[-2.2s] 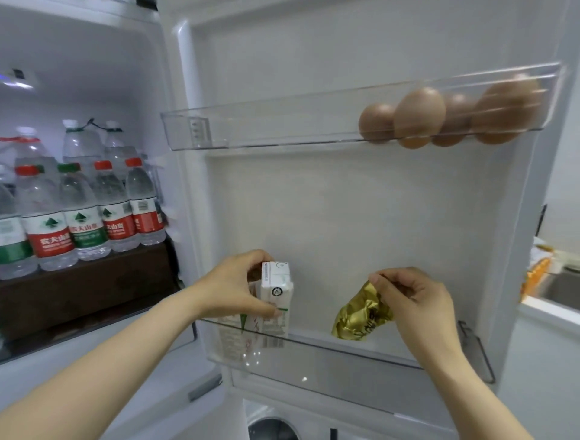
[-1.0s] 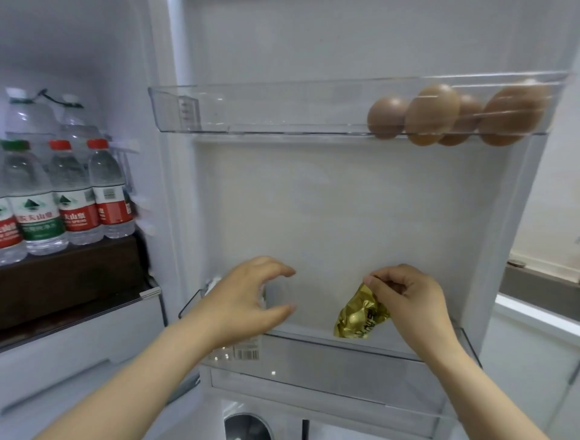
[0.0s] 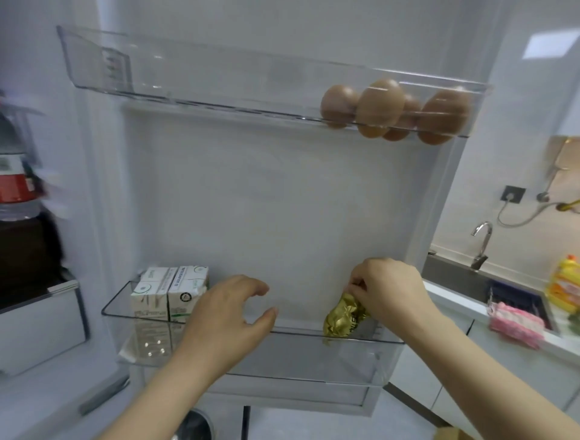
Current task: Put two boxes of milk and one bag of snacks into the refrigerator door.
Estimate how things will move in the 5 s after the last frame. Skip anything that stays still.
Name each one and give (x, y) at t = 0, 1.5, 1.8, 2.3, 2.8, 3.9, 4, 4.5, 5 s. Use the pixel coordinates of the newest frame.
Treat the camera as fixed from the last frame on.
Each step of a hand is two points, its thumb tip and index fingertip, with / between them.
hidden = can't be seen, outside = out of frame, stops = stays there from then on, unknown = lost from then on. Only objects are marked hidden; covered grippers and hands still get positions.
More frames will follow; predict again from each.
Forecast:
gold foil snack packet: (345, 317) (410, 348) hidden hidden hidden hidden hidden hidden hidden
left hand: (280, 306)/(273, 286) outside unknown
right hand: (348, 279)/(355, 282) outside unknown

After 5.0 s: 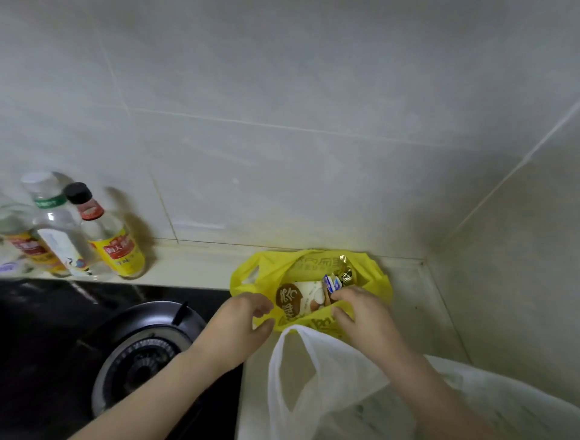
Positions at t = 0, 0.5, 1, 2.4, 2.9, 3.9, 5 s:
gold foil snack packet: hidden (348, 289) (348, 289) (358, 296) (363, 273) (170, 374) hidden
white and brown coconut snack pouch: (299, 298) (310, 296) (311, 295) (318, 257) (290, 237) hidden hidden
yellow plastic bag: (310, 292) (311, 290) (311, 294) (299, 312) (299, 312) (299, 312) hidden
left hand: (274, 315)/(274, 304) (303, 295)/(301, 279) (301, 291)/(297, 282) (301, 242)/(299, 250) (263, 214)/(263, 224) unknown
right hand: (332, 307)/(327, 298) (338, 318)/(345, 335) (343, 304)/(342, 289) (369, 298)/(374, 302) (386, 271)/(395, 278) (178, 278)/(206, 308) unknown

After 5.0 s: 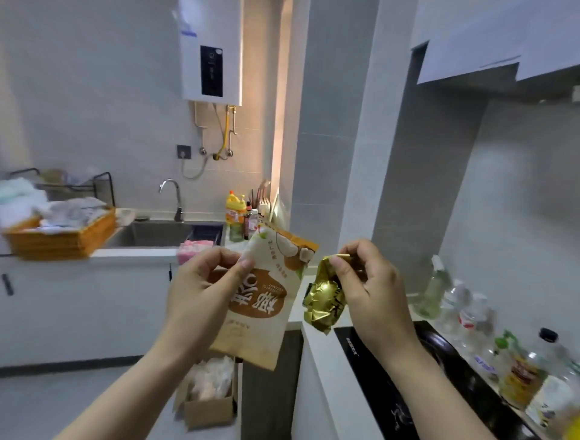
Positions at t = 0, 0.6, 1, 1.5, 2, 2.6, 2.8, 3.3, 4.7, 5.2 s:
gold foil snack packet: (325, 296) (149, 259) outside hidden hidden outside outside outside outside outside
white and brown coconut snack pouch: (261, 295) (66, 292) outside hidden hidden hidden hidden hidden hidden hidden
left hand: (250, 261)/(250, 268) (34, 254)/(37, 266) outside unknown
right hand: (332, 257)/(335, 263) (147, 219)/(151, 227) outside unknown

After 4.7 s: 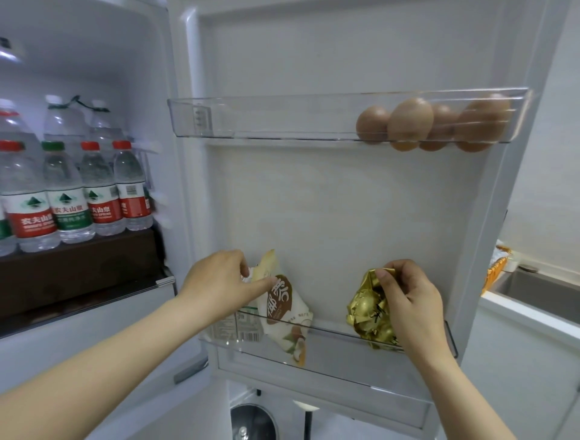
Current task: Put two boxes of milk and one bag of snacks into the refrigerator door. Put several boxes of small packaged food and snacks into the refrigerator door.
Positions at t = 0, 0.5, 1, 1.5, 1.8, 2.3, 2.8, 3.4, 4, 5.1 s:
small white milk carton: (248, 322) (248, 322) (248, 322) (247, 306) (246, 306) (246, 306) (245, 295) (245, 295) (245, 295) hidden
gold foil snack packet: (366, 306) (366, 307) (365, 306) (360, 307) (359, 308) (358, 310) (381, 331) (411, 354) (407, 352) (434, 384)
white and brown coconut snack pouch: (282, 308) (272, 292) (275, 301) (272, 300) (272, 300) (272, 300) (272, 300) (272, 300) (272, 300) hidden
left hand: (276, 277)/(245, 274) (262, 248)/(256, 256) (286, 240)/(274, 248) (244, 292)/(243, 269) (239, 299)/(255, 270) (243, 280)/(247, 265) (317, 315)/(313, 311) (334, 308)/(324, 314) (333, 311)/(325, 314) unknown
right hand: (382, 270)/(379, 273) (381, 270)/(379, 275) (381, 270)/(379, 275) (374, 272)/(373, 279) (374, 274)/(373, 280) (373, 275)/(373, 282) (378, 288)/(386, 296) (407, 315)/(416, 314) (397, 301)/(397, 289) unknown

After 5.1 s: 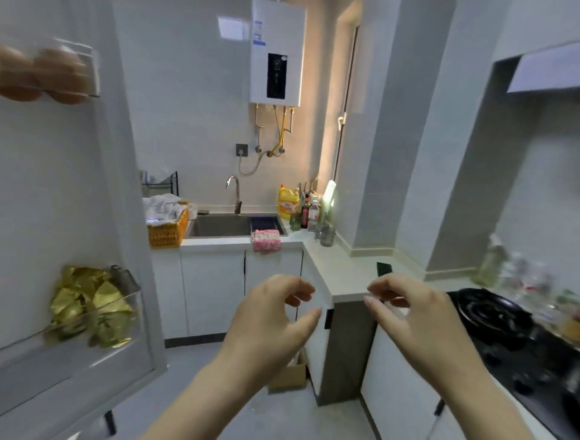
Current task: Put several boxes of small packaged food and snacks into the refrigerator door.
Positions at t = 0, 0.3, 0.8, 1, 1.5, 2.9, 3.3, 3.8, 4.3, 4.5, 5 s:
left hand: (326, 301)/(321, 283) (506, 319)/(497, 301) outside outside outside outside outside outside outside outside outside
right hand: (364, 303)/(363, 294) (544, 330)/(543, 323) outside outside outside outside outside outside outside outside outside

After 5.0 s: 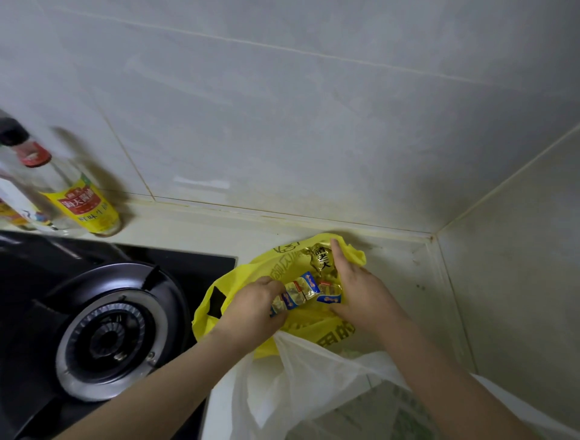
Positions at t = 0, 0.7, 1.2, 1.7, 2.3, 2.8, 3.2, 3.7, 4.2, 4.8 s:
yellow plastic bag: (285, 299) (284, 296) (290, 293) (291, 294) (300, 296) (301, 296) (309, 296) (308, 296) (309, 296) (302, 295)
bunch of small blue and gold food packs: (304, 291) (301, 291) (310, 288) (313, 287) (321, 287) (327, 286) (333, 285) (335, 284) (336, 279) (309, 260)
left hand: (286, 306)/(286, 291) (285, 302)/(278, 287) (301, 299)/(289, 281) (308, 293)/(299, 275) (321, 297)/(307, 277) (330, 294)/(324, 272) (333, 295)/(328, 276) (343, 300)/(336, 276) (333, 295)/(332, 276) (311, 274)/(305, 244)
right hand: (326, 300)/(335, 233) (324, 298)/(336, 232) (331, 298)/(343, 231) (333, 298)/(345, 231) (345, 298)/(353, 231) (357, 298)/(358, 232) (367, 309)/(357, 237) (355, 293)/(362, 235) (357, 292)/(363, 230) (339, 268)/(331, 235)

